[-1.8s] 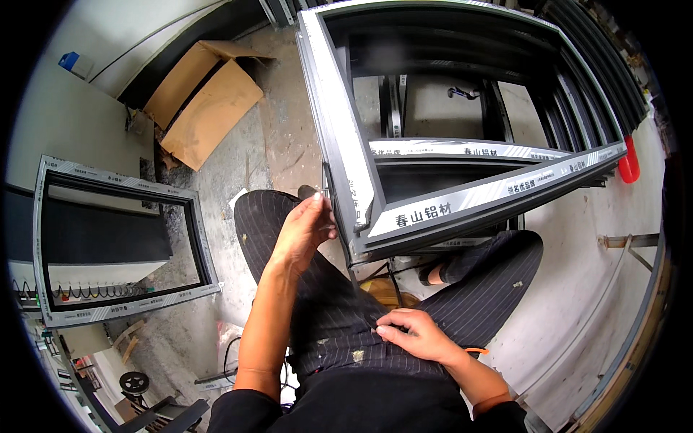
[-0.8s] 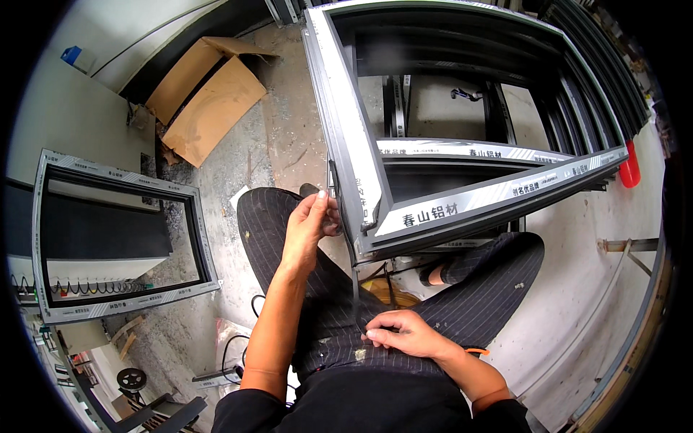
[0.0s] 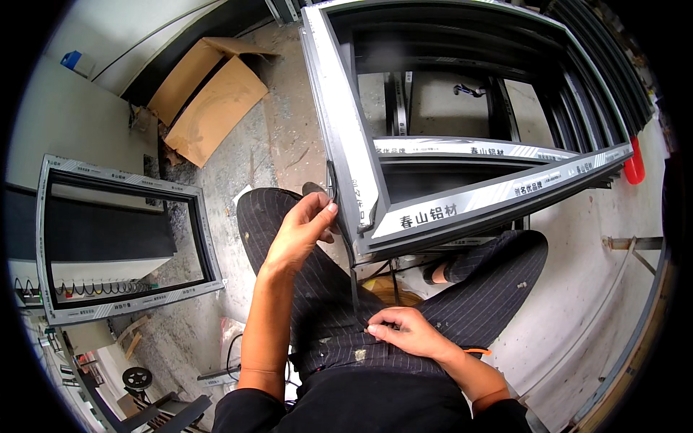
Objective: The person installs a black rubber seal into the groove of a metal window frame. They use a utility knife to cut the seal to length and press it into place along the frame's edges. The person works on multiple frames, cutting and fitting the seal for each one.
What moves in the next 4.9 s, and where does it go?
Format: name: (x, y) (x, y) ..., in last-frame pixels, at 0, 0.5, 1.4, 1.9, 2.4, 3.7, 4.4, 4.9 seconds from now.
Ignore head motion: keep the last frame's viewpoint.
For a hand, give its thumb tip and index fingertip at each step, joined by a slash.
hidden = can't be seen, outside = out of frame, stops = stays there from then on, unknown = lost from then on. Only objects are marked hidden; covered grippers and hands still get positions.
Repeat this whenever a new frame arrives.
black rubber seal strip: (353, 277) (353, 277) (354, 276) (353, 280) (355, 280) (360, 270) (365, 283) (394, 263)
left hand: (337, 203)/(335, 212) (338, 208)/(330, 213) (337, 194)/(346, 204) (345, 213)/(352, 227) (343, 215)/(352, 227) (346, 200)/(360, 207) (355, 231)/(366, 240) (359, 266)/(373, 259)
right hand: (370, 330)/(368, 326) (370, 329)/(369, 323) (370, 328)/(370, 324) (371, 326)/(371, 323) (374, 326)/(373, 322) (376, 327)/(377, 325) (384, 326)/(386, 319) (429, 258)/(432, 250)

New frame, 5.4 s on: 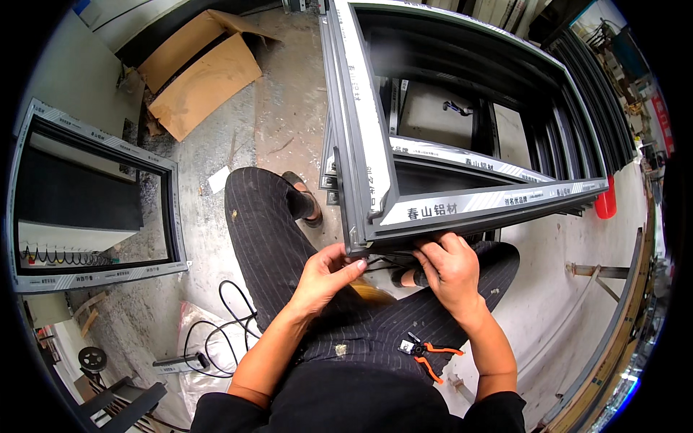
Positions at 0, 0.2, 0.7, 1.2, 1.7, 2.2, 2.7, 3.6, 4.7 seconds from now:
metal window frame with white protective tape: (459, 127) (459, 127) (459, 127) (459, 127) (459, 127) (459, 127) (460, 98) (400, 85) (427, 99)
black rubber seal strip: (388, 255) (388, 255) (390, 252) (396, 251) (401, 249) (494, 253) (485, 210) (419, 187) (456, 200)
left hand: (359, 257)/(364, 257) (359, 250)/(363, 257) (366, 246)/(370, 252) (374, 251)/(377, 250) (385, 246)/(393, 247) (383, 248)/(392, 251) (343, 226)/(353, 234) (259, 111)/(264, 127) (290, 125)/(285, 134)
right hand: (420, 254)/(423, 248) (420, 253)/(423, 249) (422, 254)/(422, 252) (421, 254)/(421, 251) (422, 257)/(419, 246) (571, 243)/(576, 234) (538, 174)/(542, 183) (574, 246)/(580, 234) (573, 238)/(569, 243)

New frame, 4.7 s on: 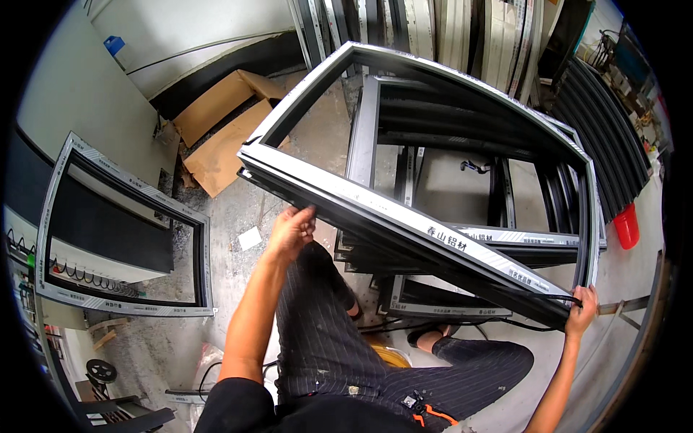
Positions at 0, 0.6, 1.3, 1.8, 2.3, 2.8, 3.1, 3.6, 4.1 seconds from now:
metal window frame with white protective tape: (428, 176) (428, 176) (446, 181) (456, 182) (460, 184) (467, 186) (457, 184) (440, 181) (456, 198)
black rubber seal strip: (455, 271) (454, 269) (468, 280) (478, 282) (489, 286) (498, 291) (491, 284) (478, 287) (416, 305)
left hand: (307, 204)/(303, 212) (247, 172)/(250, 183) (337, 218)/(330, 232) (349, 229)/(350, 248) (373, 238)/(376, 252) (396, 250)/(397, 263) (338, 222)/(353, 242) (409, 196)/(406, 179) (331, 201)/(332, 201)
right hand: (580, 289)/(577, 294) (580, 288)/(577, 295) (579, 290)/(577, 293) (579, 287)/(578, 292) (577, 287)/(577, 291) (577, 287)/(576, 293) (575, 287)/(575, 290) (564, 305)/(567, 302) (470, 376)/(480, 359)

